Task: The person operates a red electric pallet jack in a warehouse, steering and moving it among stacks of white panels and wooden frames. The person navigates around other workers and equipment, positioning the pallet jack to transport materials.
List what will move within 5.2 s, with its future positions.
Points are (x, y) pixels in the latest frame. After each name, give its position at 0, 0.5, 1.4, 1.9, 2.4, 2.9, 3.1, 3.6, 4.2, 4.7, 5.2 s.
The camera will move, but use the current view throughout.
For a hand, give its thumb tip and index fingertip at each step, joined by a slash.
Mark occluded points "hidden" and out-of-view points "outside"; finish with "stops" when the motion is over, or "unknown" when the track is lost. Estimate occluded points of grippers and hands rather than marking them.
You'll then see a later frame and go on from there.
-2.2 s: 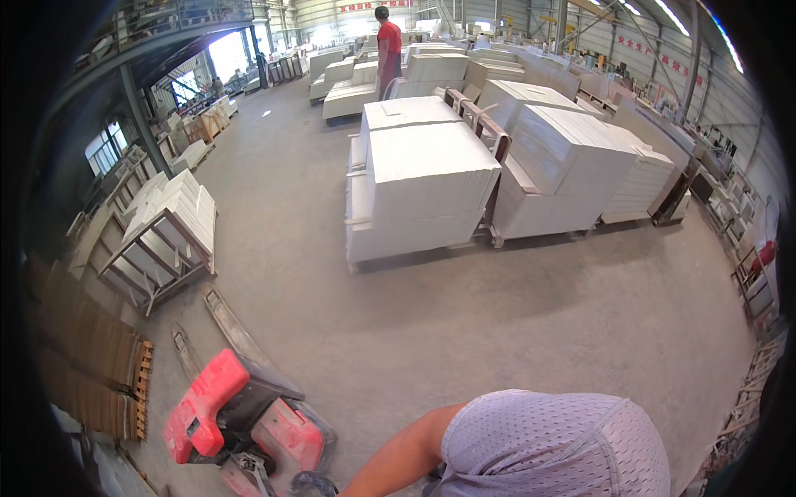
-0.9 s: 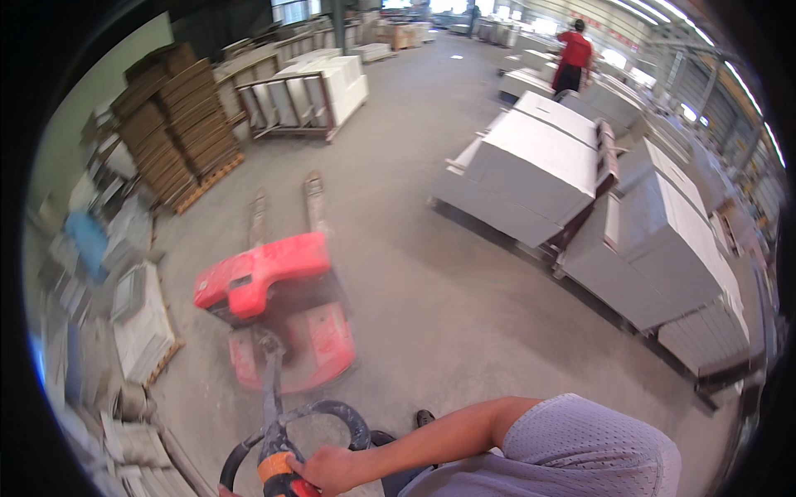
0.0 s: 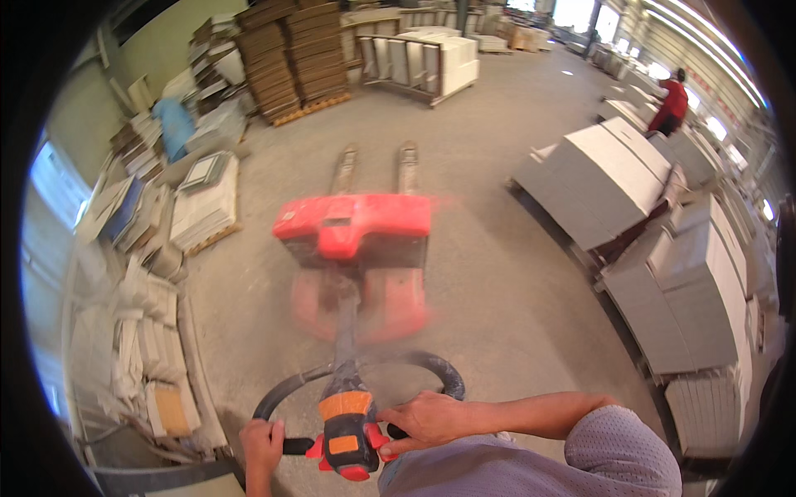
red electric pallet jack: (353, 258) (373, 272) (390, 301) (422, 327) (454, 363) (492, 462) (511, 496) outside (518, 489) (493, 469) (437, 462)
left hand: (280, 424)/(277, 436) (298, 448)/(301, 462) (310, 456)/(308, 466) (340, 491)/(334, 489) outside outside outside outside (612, 495)/outside (593, 491)/outside outside
right hand: (388, 454)/(385, 417) (422, 466)/(426, 440) (429, 471)/(430, 448) (455, 489)/(454, 468) outside outside outside outside (630, 441)/(624, 416) (602, 420)/(599, 396) (540, 429)/(533, 392)

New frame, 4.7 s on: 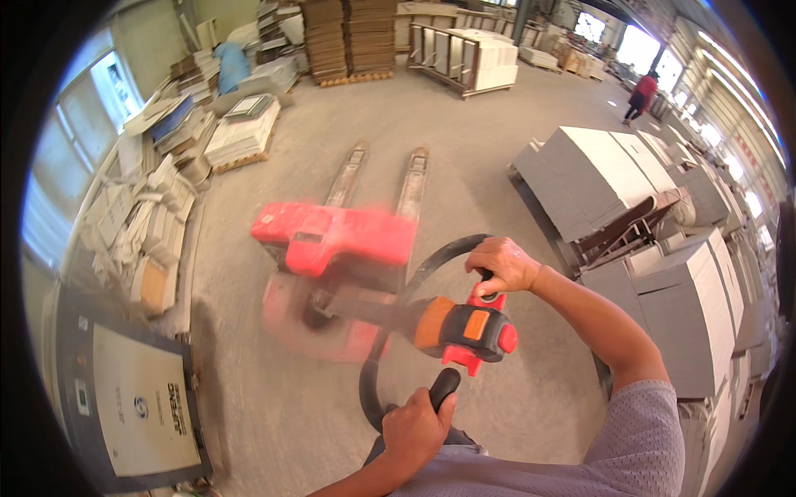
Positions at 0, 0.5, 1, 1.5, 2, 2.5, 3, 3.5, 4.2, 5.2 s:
red electric pallet jack: (331, 268) (290, 230) (255, 192) (216, 174) (216, 155) (244, 147) (235, 123) (250, 108) (304, 82) (347, 76)
left hand: (451, 399)/(427, 404) (342, 343)/(341, 351) (178, 314)/(189, 321) (134, 266)/(140, 269) (126, 230)/(129, 232) (129, 190)/(132, 198) (150, 142)/(151, 147) (182, 115)/(186, 121) (219, 84)/(222, 88) (317, 63)/(317, 68)
right hand: (473, 295)/(475, 270) (383, 245)/(398, 228) (246, 231)/(289, 234) (178, 218)/(184, 229) (149, 192)/(162, 212) (138, 194)/(141, 214) (141, 148)/(137, 160) (166, 119)/(163, 130) (223, 84)/(224, 101) (307, 60)/(312, 66)

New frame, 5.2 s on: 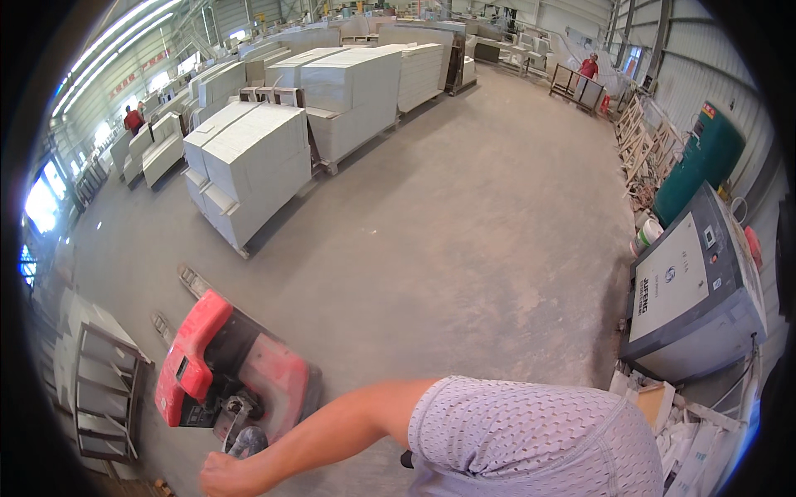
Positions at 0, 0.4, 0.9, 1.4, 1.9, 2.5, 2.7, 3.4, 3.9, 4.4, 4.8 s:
red electric pallet jack: (224, 370) (218, 371) (186, 388) (137, 351) (121, 299) (106, 270) (101, 264) (103, 230) (103, 217) (99, 210) (101, 203)
left hand: (208, 485)/(218, 482) outside outside/(186, 495) (135, 420)/(144, 423) (110, 365)/(116, 368) (101, 310)/(105, 315) (100, 296)/(103, 302) (94, 264)/(96, 268) (94, 244)/(96, 248) (92, 233)/(94, 237) (88, 232)/(90, 235)
right hand: outside/(224, 487) (232, 494)/(236, 483) (201, 462)/(202, 454) (153, 370)/(170, 361) (127, 317)/(140, 311) (119, 267)/(131, 263) (119, 256)/(131, 251) (110, 228)/(120, 224) (109, 211)/(117, 211) (105, 201)/(113, 200) (100, 200)/(107, 198)

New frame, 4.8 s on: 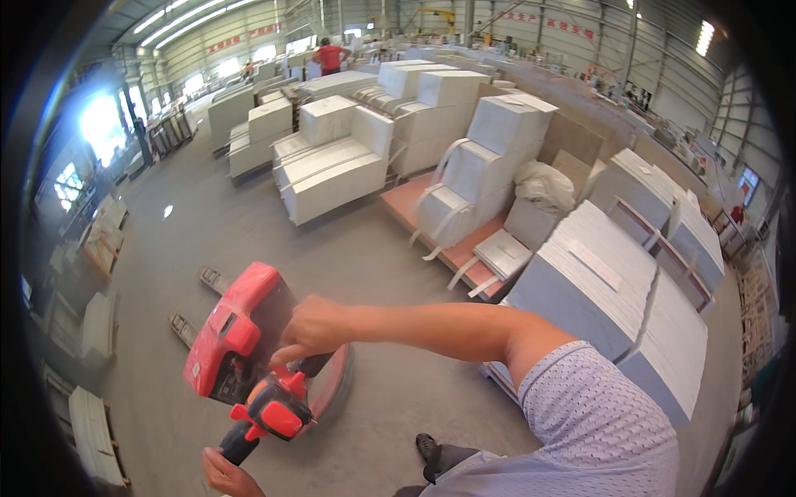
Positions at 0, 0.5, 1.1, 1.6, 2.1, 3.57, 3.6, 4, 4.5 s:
red electric pallet jack: (256, 340) (211, 274) (164, 233) (139, 218) (130, 212) (99, 224) (99, 225) (91, 227) (85, 238)
left hand: (208, 450)/(216, 450) (158, 355)/(167, 368) (137, 291)/(143, 298) (136, 234)/(139, 241) (144, 206)/(141, 216) (106, 211)/(107, 216) (104, 213)/(106, 217) (84, 250)/(85, 253) (70, 276)/(71, 277)
right hand: (275, 364)/(308, 346) (210, 281)/(237, 276) (179, 228)/(200, 228) (174, 190)/(184, 191) (168, 177)/(177, 178) (118, 194)/(124, 194) (116, 195)/(122, 196) (102, 218)/(106, 220) (81, 243)/(88, 249)

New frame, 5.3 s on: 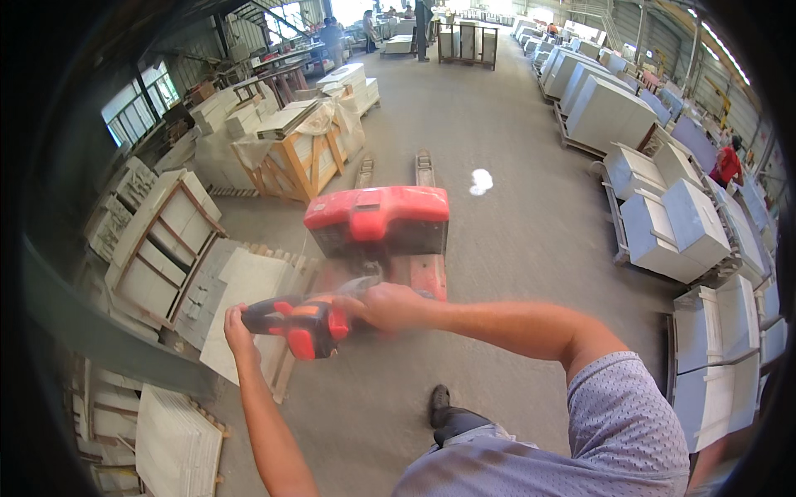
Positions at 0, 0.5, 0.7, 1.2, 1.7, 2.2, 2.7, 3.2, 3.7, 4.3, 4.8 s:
red electric pallet jack: (378, 241) (378, 165) (368, 144) (359, 116) (368, 104) (360, 91) (359, 82) (375, 77) (382, 66) (396, 59) (419, 53)
left hand: (236, 308)/(243, 307) (268, 210)/(276, 212) (302, 182)/(305, 191) (297, 148)/(302, 153) (268, 138)/(273, 140) (278, 113)/(282, 116) (282, 103)/(287, 106) (299, 92)/(303, 95) (327, 84)/(332, 86) (357, 72)/(360, 75) (367, 60)/(370, 62)
right hand: (367, 318)/(350, 306) (372, 185)/(369, 186) (397, 151)/(394, 156) (370, 124)/(378, 126) (315, 115)/(331, 135) (320, 94)/(330, 111) (321, 86)/(329, 101) (336, 76)/(342, 90) (365, 71)/(374, 83) (395, 65)/(398, 65) (405, 49)/(409, 55)

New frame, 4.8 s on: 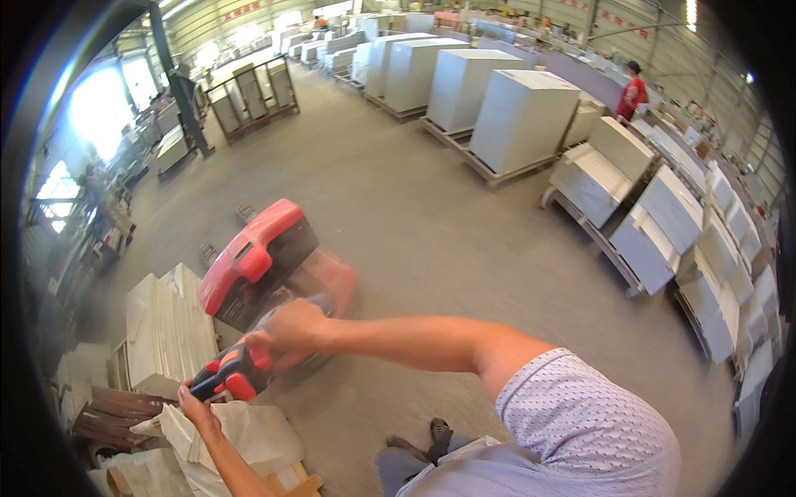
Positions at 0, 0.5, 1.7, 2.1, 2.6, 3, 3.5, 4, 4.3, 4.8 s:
red electric pallet jack: (271, 271) (222, 224) (202, 144) (192, 141) (186, 131) (180, 134) (171, 135) (159, 145) (159, 150) (149, 163)
left hand: (180, 385)/(188, 380) (178, 309)/(187, 305) (205, 161)/(205, 170) (218, 134)/(214, 144) (204, 128)/(201, 137) (201, 129)/(197, 138) (185, 136)/(183, 143) (164, 153)/(167, 156) (148, 180)/(151, 182) (123, 210)/(125, 213)
right hand: (259, 350)/(279, 341) (234, 241)/(261, 248) (243, 124)/(250, 126) (237, 107)/(244, 109) (218, 107)/(223, 109) (209, 111)/(213, 112) (193, 119)/(198, 120) (178, 130)/(184, 131) (168, 146)/(177, 148) (143, 158)/(155, 157)

